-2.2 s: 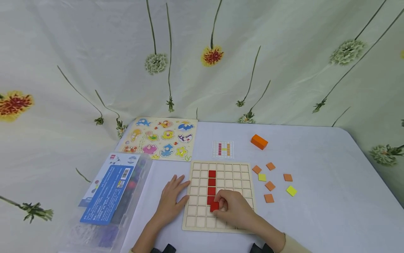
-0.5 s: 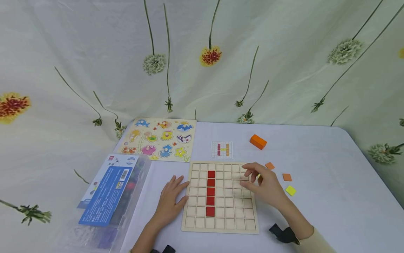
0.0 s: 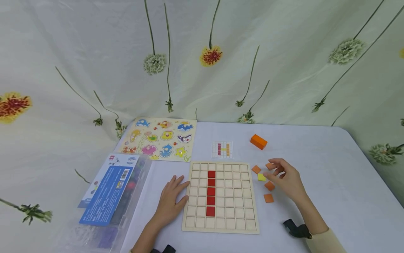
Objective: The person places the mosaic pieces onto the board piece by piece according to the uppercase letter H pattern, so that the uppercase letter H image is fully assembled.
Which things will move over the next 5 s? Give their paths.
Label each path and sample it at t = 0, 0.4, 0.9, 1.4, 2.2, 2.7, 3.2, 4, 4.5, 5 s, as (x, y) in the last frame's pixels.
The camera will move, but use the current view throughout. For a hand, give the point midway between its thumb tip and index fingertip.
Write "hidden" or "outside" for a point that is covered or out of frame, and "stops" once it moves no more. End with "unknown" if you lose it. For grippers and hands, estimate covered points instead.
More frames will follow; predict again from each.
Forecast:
yellow square tile: (261, 177) (261, 177) (261, 177) (262, 177) (265, 172) (255, 170) (234, 176) (220, 189) stops
right hand: (257, 167) (256, 172) (254, 177) (255, 178) (258, 174) (247, 172) (226, 179) (214, 190) (213, 192) (221, 186)

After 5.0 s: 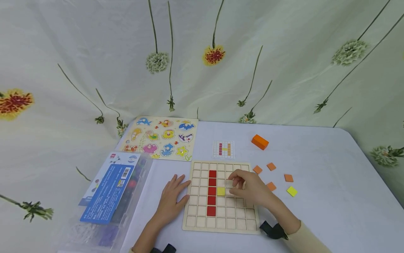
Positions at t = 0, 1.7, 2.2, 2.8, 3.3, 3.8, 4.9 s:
yellow square tile: (292, 191) (292, 191) (292, 191) (296, 187) (281, 175) (252, 176) (230, 191)
right hand: (222, 186) (284, 190) (284, 192) (289, 189) (274, 176) (247, 178) (224, 193)

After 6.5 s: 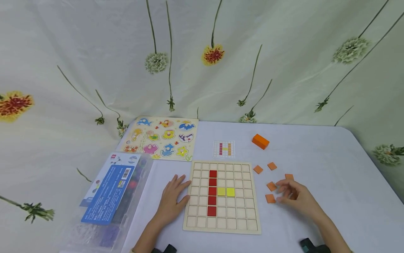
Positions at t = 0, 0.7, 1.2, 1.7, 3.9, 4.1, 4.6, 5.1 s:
orange square tile: (270, 199) (270, 199) (270, 198) (274, 188) (238, 175) stops
right hand: (268, 192) (263, 199) (264, 199) (269, 188) (237, 171) (248, 167) (273, 172) (270, 180)

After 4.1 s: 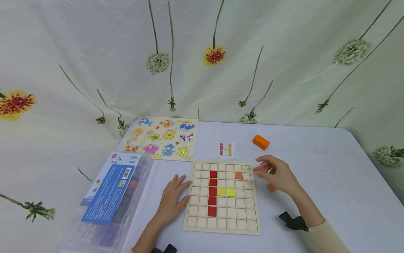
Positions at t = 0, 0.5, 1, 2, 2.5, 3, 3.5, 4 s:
orange square tile: (271, 188) (271, 188) (271, 188) (271, 188) (271, 186) (272, 186) (263, 176) (247, 178)
right hand: (248, 167) (273, 173) (271, 181) (265, 185) (266, 187) (266, 186) (257, 176) (241, 179)

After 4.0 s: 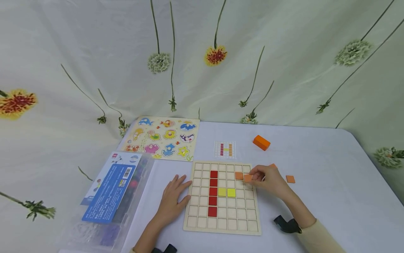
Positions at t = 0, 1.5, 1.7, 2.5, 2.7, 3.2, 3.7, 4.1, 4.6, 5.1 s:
orange square tile: (248, 179) (240, 184) stops
orange square tile: (259, 170) (259, 170) (259, 170) (259, 170) (259, 170) (259, 170) (259, 170) (259, 170) (266, 169) (260, 179)
right hand: (242, 179) (235, 183) (240, 177) (256, 163) (255, 165) (253, 170) (252, 171) (253, 172) (259, 171) (254, 180)

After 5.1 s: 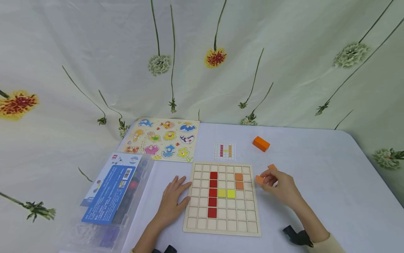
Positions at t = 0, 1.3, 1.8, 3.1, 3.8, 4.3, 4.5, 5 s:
orange square tile: (259, 180) (240, 193) stops
right hand: (254, 181) (235, 195) (235, 195) (287, 173) (285, 178) stops

